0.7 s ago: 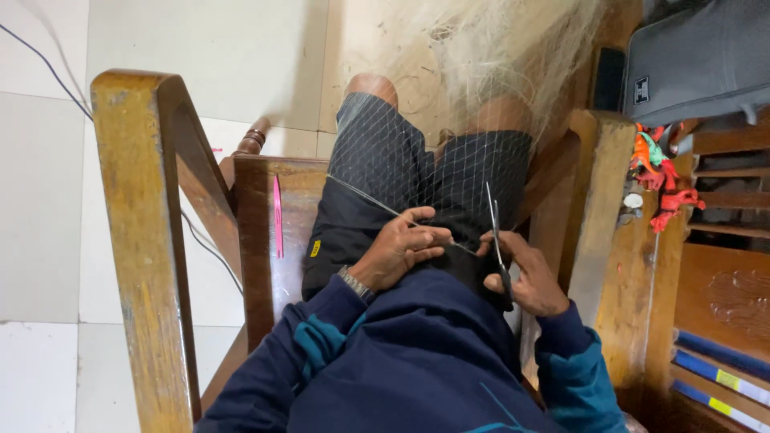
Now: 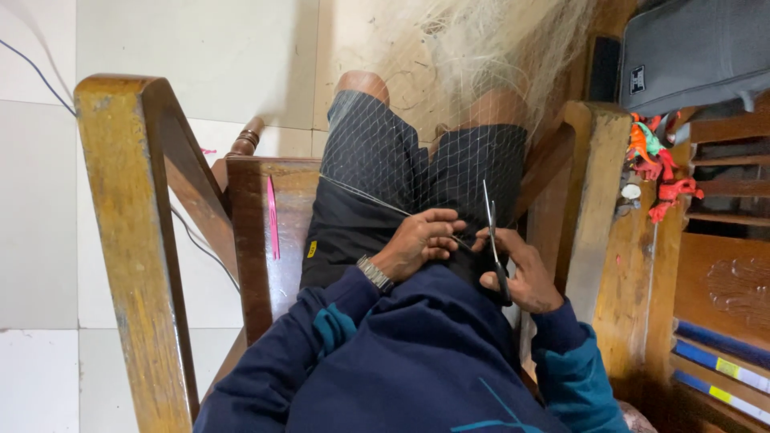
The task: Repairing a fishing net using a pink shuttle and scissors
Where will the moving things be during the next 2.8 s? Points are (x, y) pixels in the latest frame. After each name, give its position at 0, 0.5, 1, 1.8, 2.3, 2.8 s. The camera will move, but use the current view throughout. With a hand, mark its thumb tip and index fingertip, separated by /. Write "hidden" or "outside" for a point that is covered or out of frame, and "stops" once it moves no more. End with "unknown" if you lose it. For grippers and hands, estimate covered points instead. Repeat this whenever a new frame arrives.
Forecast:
black-handled scissors: (496, 244) (493, 241) (519, 234) (496, 250) (497, 247) (504, 255)
left hand: (453, 228)/(456, 217) (446, 223)/(447, 223) (444, 220)/(446, 221) (446, 223)/(446, 228) stops
right hand: (476, 277)/(478, 231) (473, 276)/(474, 232) (496, 275)/(500, 234) (503, 291)/(497, 261) (502, 289)/(495, 259) (508, 293)/(506, 266)

